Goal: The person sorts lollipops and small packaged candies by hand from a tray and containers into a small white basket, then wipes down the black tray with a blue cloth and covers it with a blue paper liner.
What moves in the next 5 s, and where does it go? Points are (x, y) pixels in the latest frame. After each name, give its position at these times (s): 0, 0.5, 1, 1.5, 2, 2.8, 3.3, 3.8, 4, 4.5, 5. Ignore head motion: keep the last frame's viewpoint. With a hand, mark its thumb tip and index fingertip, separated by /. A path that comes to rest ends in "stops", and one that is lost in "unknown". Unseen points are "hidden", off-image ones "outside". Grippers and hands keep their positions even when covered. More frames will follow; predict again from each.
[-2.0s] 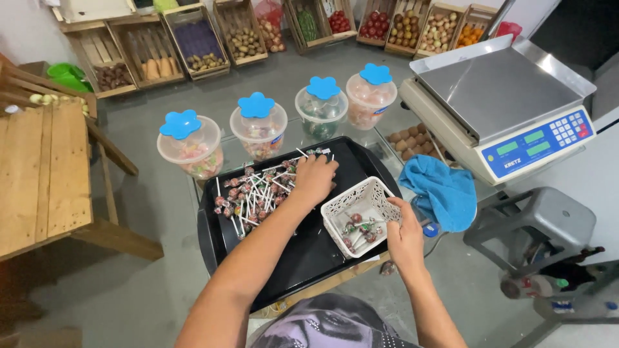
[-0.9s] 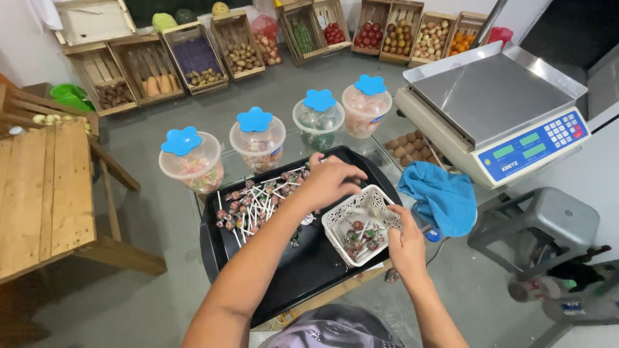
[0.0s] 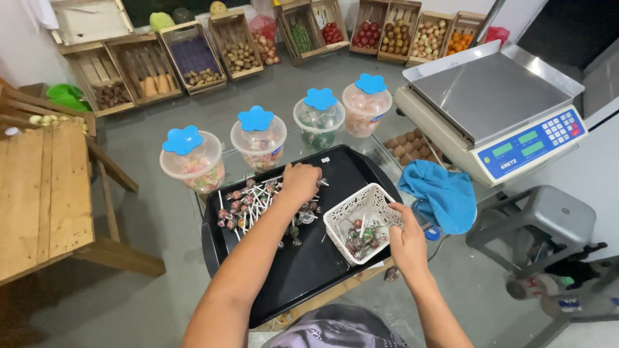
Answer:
left hand: (315, 187)/(318, 180) (344, 182)/(346, 178) (349, 185)/(343, 174) (309, 188)/(307, 191) (297, 189)/(292, 191) (318, 177)/(314, 172) (294, 182)/(292, 180) (301, 162)/(300, 162) (285, 177)/(285, 181) (365, 177)/(372, 170) (331, 183)/(330, 179)

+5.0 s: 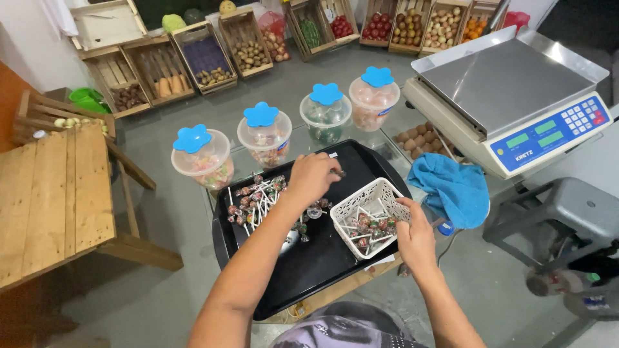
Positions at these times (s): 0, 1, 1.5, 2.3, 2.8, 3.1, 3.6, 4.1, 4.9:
red wrapped lollipop: hidden hidden hidden hidden (303, 187) (303, 187) (307, 170) hidden hidden
left hand: (338, 178)/(337, 174) (328, 201)/(330, 193) (333, 196)/(335, 194) (354, 186)/(354, 177) (370, 266)/(357, 209) (372, 271)/(355, 211) (269, 262)/(245, 229) (277, 218)/(255, 189) (272, 255)/(243, 217)
right hand: (404, 226)/(397, 200) (403, 226)/(395, 201) (403, 225)/(396, 200) (403, 226)/(396, 201) (371, 232)/(365, 234) (369, 235)/(365, 236) (315, 186)/(310, 175) (333, 188)/(330, 184) (302, 220)/(310, 228)

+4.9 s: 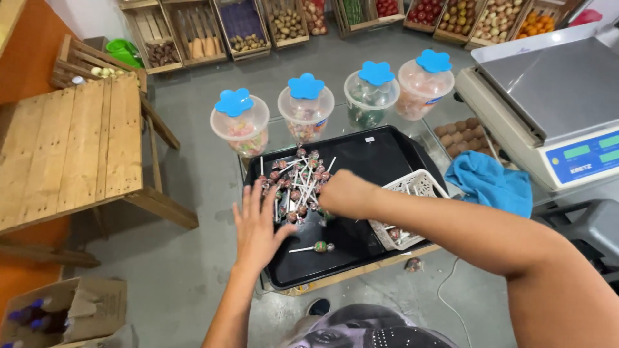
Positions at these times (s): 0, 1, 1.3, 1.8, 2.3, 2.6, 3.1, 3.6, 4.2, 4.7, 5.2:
green wrapped lollipop: (318, 247) (389, 221) hidden hidden hidden hidden hidden hidden hidden hidden hidden
red wrapped lollipop: hidden hidden hidden hidden hidden hidden (339, 163) (339, 163) (339, 163) (347, 147) hidden
green wrapped lollipop: hidden (324, 199) (324, 199) (324, 199) (324, 199) (324, 199) (348, 214) hidden hidden hidden hidden
left hand: (298, 228)/(274, 187) (258, 227)/(271, 200) (260, 227)/(272, 202) (258, 226)/(273, 202) stops
right hand: (330, 198)/(337, 207) (386, 221)/(387, 219) (319, 223)/(315, 208) (378, 216)/(390, 207) (316, 241)/(314, 230) (357, 212)/(354, 201) (345, 239)/(350, 238) (321, 205)/(318, 197) (355, 199)/(340, 183) (345, 162)/(344, 148) (372, 193)/(361, 173)

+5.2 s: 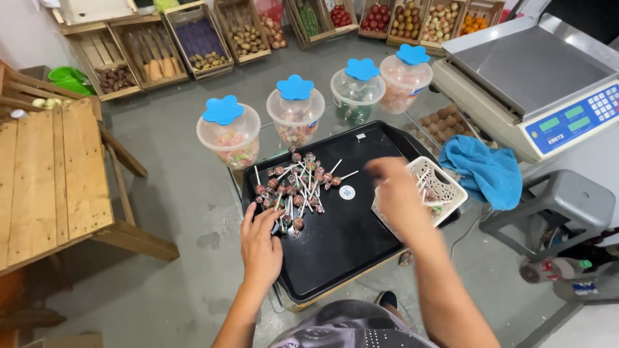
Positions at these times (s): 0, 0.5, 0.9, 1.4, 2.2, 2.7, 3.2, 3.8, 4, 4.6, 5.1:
small white lattice basket: (419, 197) (419, 197) (419, 197) (419, 197) (419, 197) (419, 197) (419, 197) (399, 203) (401, 202) (393, 196) (394, 197)
left hand: (267, 240)/(282, 214) (265, 240)/(281, 212) (266, 239)/(282, 212) (266, 239)/(281, 211) (271, 240)/(282, 213) (271, 239)/(282, 212) (288, 222)/(294, 204) (351, 158)/(353, 142) (388, 192)/(400, 177) (323, 161)/(325, 160) (350, 158)/(370, 151)
right hand: (382, 184)/(369, 166) (354, 212)/(341, 205) (395, 195)/(381, 183) (339, 197)/(339, 195) (410, 194)/(408, 191) (330, 197)/(326, 191) (421, 196)/(413, 176) (406, 235)/(430, 195) (409, 229)/(429, 205) (396, 223)/(427, 205) (398, 224)/(428, 206)

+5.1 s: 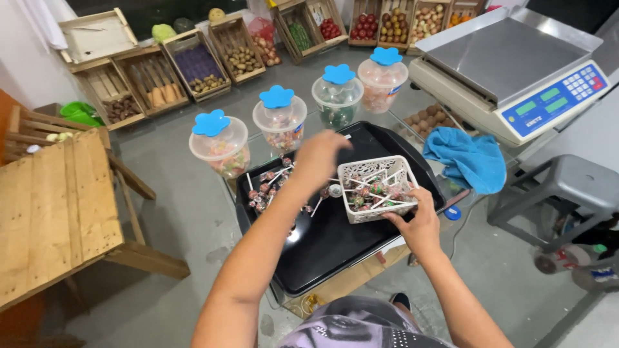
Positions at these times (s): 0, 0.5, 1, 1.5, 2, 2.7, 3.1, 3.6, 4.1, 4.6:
left hand: (330, 155)/(349, 147) (357, 173)/(359, 162) (323, 191)/(316, 181) (322, 152)/(322, 152) (322, 165)/(322, 163) (294, 162)/(294, 167) (377, 167)/(378, 170) (273, 175)/(273, 178) (312, 163)/(310, 157) (378, 173)/(380, 170)

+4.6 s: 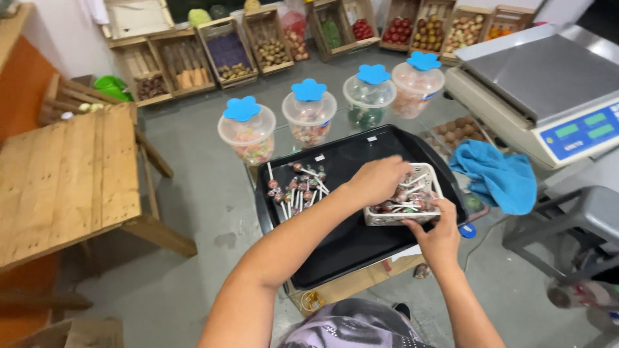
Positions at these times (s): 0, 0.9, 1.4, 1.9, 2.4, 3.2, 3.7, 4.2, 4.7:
left hand: (401, 179)/(404, 176) (387, 185)/(386, 184) (303, 172)/(314, 168) (395, 196)/(398, 190) (326, 172)/(328, 171) (367, 164)/(391, 149) (376, 215)/(375, 187) (373, 227)/(373, 188) (273, 184)/(287, 165)
right hand: (404, 221)/(433, 202) (401, 221)/(431, 203) (403, 222)/(433, 203) (402, 222)/(434, 204) (402, 221)/(432, 205) (406, 218)/(424, 191) (393, 218)/(400, 179) (395, 205)/(388, 176) (399, 197)/(397, 166)

